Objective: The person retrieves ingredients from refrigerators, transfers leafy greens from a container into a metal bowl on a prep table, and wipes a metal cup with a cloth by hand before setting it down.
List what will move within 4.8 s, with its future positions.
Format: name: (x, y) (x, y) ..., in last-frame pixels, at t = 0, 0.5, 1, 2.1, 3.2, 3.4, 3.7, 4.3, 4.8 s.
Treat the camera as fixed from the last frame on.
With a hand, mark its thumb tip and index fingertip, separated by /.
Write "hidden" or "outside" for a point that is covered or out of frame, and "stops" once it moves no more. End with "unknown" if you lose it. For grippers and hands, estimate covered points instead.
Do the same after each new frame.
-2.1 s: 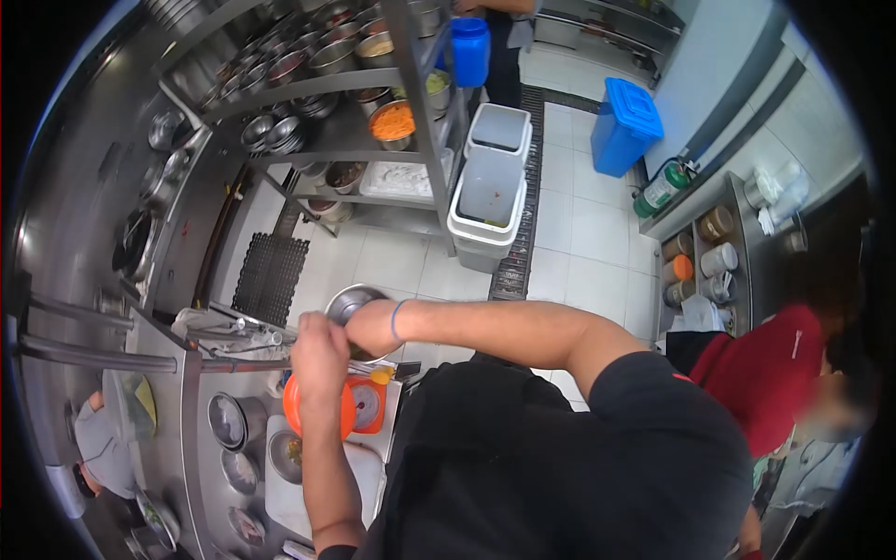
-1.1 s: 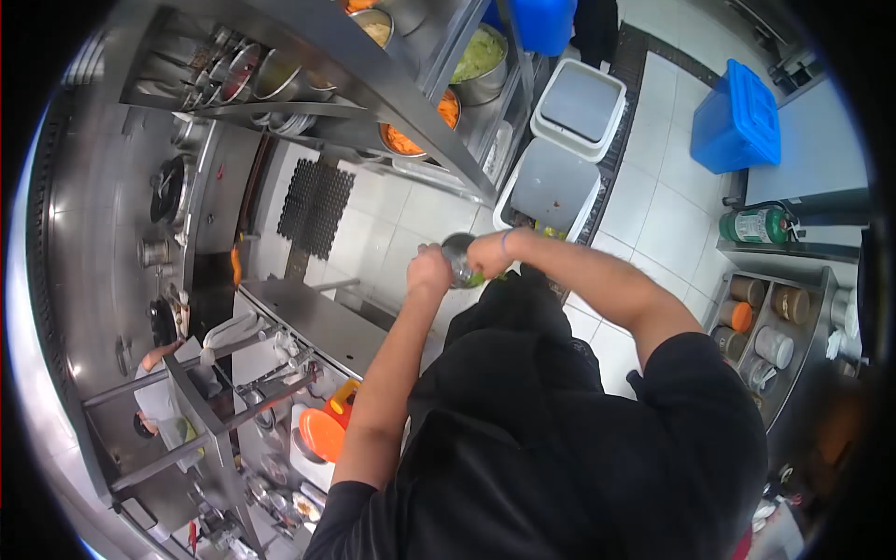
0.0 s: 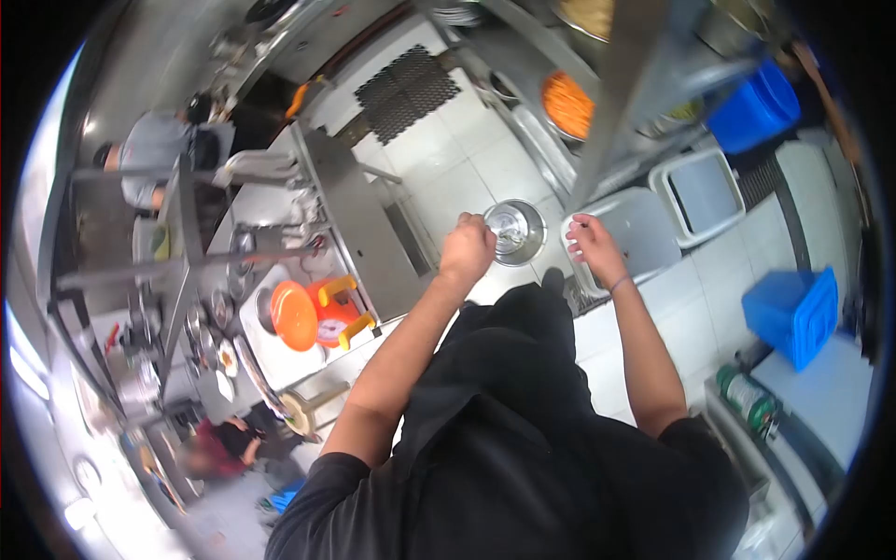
stainless steel cup: (512, 232) (421, 272) (300, 329) (336, 313) (366, 303) (355, 336) (301, 385) (254, 399) (248, 389)
crumpled white cloth: hidden hidden (282, 265) (282, 265) (282, 265) (282, 265) (282, 265) (292, 255) (314, 217)
green vegetable scraps: hidden (419, 280) (322, 316) (334, 349) (494, 300) hidden hidden hidden hidden
left hand: (487, 231)/(480, 231) (362, 264)/(386, 255) (273, 295)/(306, 282) (276, 286)/(323, 275) (308, 282)/(359, 256) (296, 315)/(346, 286) (255, 387)/(274, 355) (249, 415)/(244, 395) (244, 405)/(244, 381)
right hand: (565, 237)/(574, 223) (446, 270)/(453, 250) (297, 351)/(280, 339) (338, 332)/(338, 323) (502, 301)/(501, 292) (617, 257)/(624, 256) (568, 258)/(572, 243) (270, 271)/(274, 256) (286, 236)/(288, 218)

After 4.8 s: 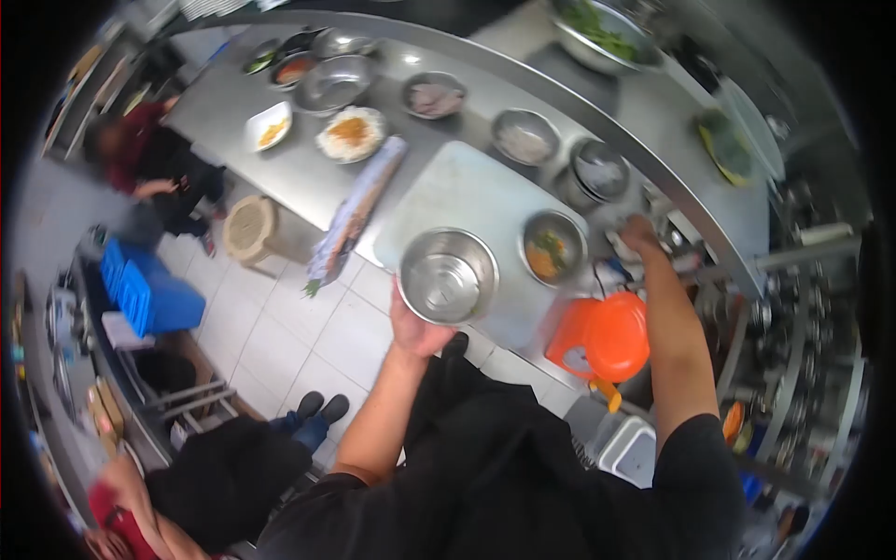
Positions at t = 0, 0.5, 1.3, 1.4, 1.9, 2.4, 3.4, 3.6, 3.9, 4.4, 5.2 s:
stainless steel cup: (448, 276) (545, 297) (663, 390) (662, 389) (677, 430) (675, 424) (696, 465) (703, 454) (716, 481) (723, 464) (724, 482)
crumpled white cloth: (624, 245) (640, 274) hidden hidden hidden (642, 439) (683, 488) (691, 493) (699, 499) (707, 505) (738, 462)
left hand: (392, 272)/(447, 253) (485, 282)/(535, 269) (636, 368)/(650, 346) (641, 368)/(660, 367) (689, 422)/(684, 362) (701, 382)/(697, 394) (721, 435)/(721, 449) (726, 436)/(715, 442) (740, 478)/(731, 462) (749, 455)/(732, 449) (743, 477)/(738, 463)
right hand: (616, 227)/(627, 222) (667, 274)/(660, 251) (657, 437)/(645, 391) (625, 429)/(642, 383) (674, 452)/(671, 421) (649, 458)/(674, 438) (699, 497)/(708, 490) (692, 474)/(702, 462) (706, 489)/(713, 475) (715, 527)/(727, 513) (734, 483)/(745, 478)

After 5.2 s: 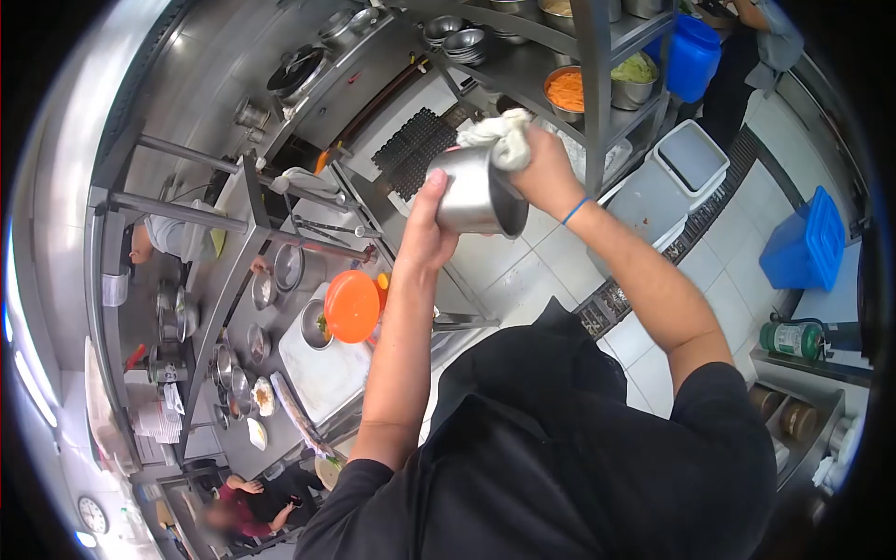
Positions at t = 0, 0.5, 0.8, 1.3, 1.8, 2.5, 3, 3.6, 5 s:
stainless steel cup: (479, 192) (516, 165) (515, 169) (485, 153) (431, 186) (420, 156) (416, 161) (431, 203) (419, 176)
crumpled white cloth: (498, 137) (512, 227) (500, 227) (490, 195) (478, 160) (460, 238) (430, 179) (430, 131) (406, 182)
left hand: (436, 173)/(468, 158) (479, 212)/(449, 137) (477, 206)/(464, 180) (482, 227)/(472, 203) (451, 203)/(432, 190) (394, 175)/(388, 186) (427, 184)/(416, 170) (410, 213)/(421, 199) (392, 192)/(379, 160)
right hand: (493, 161)/(487, 136) (520, 166)/(492, 163) (515, 173)/(497, 166) (489, 163)/(486, 149) (482, 173)/(477, 146) (442, 225)/(443, 225) (418, 204)/(421, 160) (429, 107)/(408, 125) (394, 179)/(391, 177)

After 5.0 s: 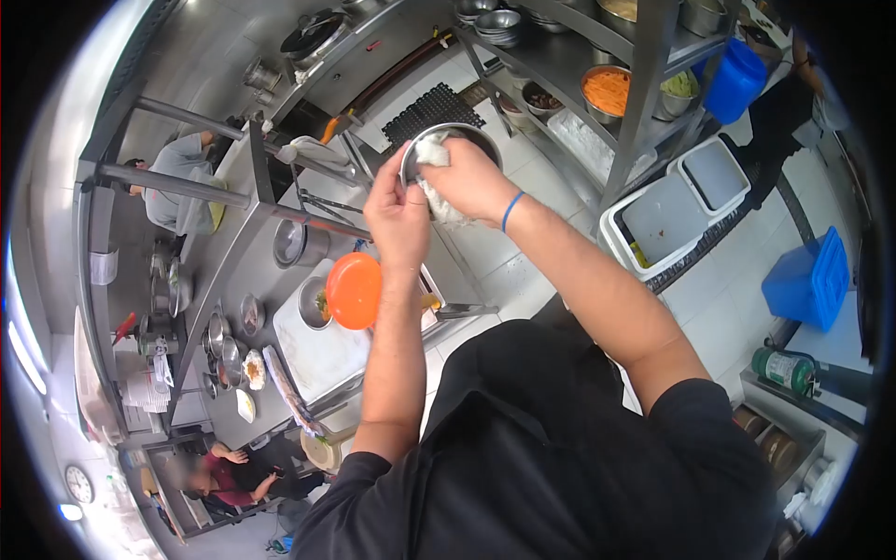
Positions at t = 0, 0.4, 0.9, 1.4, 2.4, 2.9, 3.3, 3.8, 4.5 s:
stainless steel cup: (451, 168) (435, 186) (415, 187) (438, 212) (284, 433) (280, 409) (262, 361) (416, 279) (674, 220)
crumpled white cloth: (437, 175) (426, 205) (425, 190) (332, 274) (262, 350) (277, 295) (227, 324) hidden hidden
left hand: (418, 183)/(407, 145) (405, 187)/(402, 155) (387, 185)/(388, 158) (408, 206)/(422, 177) (282, 447)/(273, 441) (277, 422)/(271, 415) (256, 372)/(247, 358) (339, 268)/(351, 251) (638, 165)/(674, 187)
right hand: (423, 170)/(418, 166) (425, 213)/(417, 209) (448, 195)/(436, 178) (442, 237)/(441, 230) (265, 354)/(266, 346) (278, 297)/(272, 287) (247, 338)/(253, 323) (429, 286)/(433, 234) (712, 208)/(711, 189)

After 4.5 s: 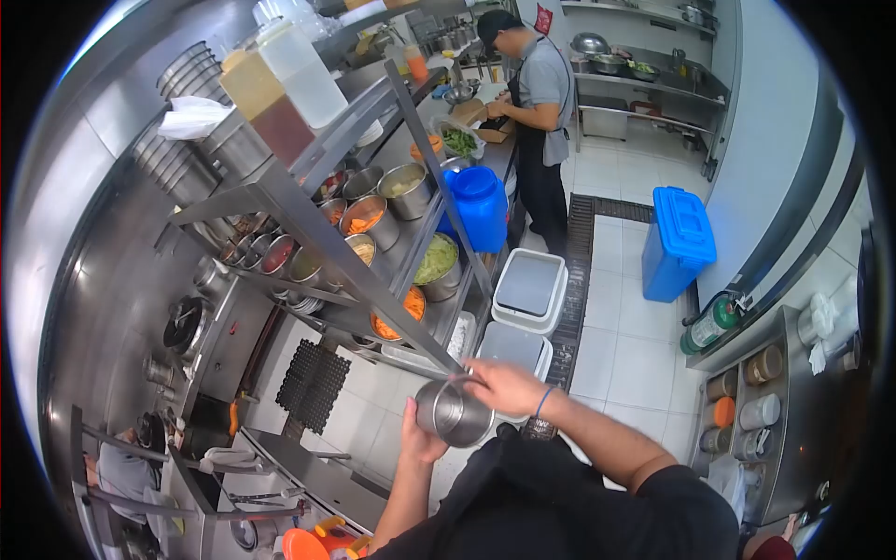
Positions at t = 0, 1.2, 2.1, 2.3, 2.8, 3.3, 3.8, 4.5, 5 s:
stainless steel cup: (454, 412) (483, 254) (463, 267) (457, 274) (458, 269) (454, 267) (450, 265) (446, 247) (467, 280)
left hand: (405, 396)/(447, 382) (435, 254)/(466, 232) (419, 251)/(453, 237) (409, 263)/(443, 246) (406, 263)/(442, 245) unknown
right hand: (470, 384)/(468, 364) (506, 243)/(494, 241) (489, 272)/(463, 262) (480, 263)/(457, 250) (477, 260)/(460, 253) (472, 262)/(454, 256) (464, 259)/(449, 253) (467, 223)/(458, 231) (509, 213)/(501, 217)

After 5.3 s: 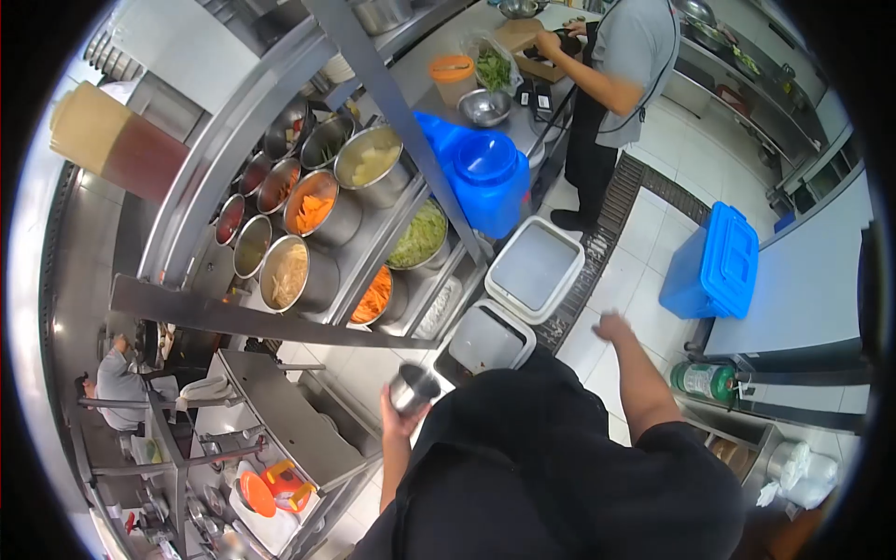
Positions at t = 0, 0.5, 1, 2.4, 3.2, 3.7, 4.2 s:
stainless steel cup: (413, 388) (427, 401) (441, 414) (448, 442) (399, 427) (292, 451) (246, 444)
left hand: (388, 386)/(411, 383) (438, 443)/(421, 443) (439, 408)/(429, 416) (437, 433)/(430, 449) (378, 435)/(386, 433) (280, 469)/(288, 445) (232, 461)/(246, 440)
right hand: (592, 328)/(601, 319) (591, 343)/(594, 351) (554, 314)/(559, 318) (580, 339)/(582, 340) (573, 345)/(574, 343) (413, 406)/(417, 393) (259, 395)/(259, 385)

